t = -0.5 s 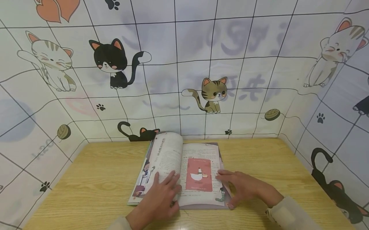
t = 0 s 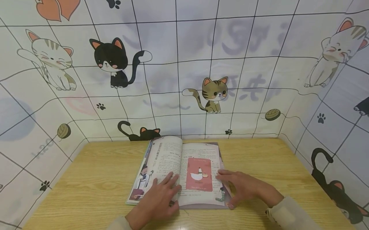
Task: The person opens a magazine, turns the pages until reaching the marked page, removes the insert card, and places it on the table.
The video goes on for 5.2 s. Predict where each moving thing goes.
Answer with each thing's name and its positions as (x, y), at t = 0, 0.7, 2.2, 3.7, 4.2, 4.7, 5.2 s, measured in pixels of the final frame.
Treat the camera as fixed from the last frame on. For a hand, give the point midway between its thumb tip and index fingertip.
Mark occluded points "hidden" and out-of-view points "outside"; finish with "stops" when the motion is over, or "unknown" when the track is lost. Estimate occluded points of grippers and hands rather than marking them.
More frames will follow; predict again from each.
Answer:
pink insert card: (199, 174) (199, 174) (199, 172) (238, 160) (248, 168) (249, 174) (247, 174)
right hand: (224, 191) (211, 170) (206, 165) (247, 147) (256, 155) (252, 163) (252, 164)

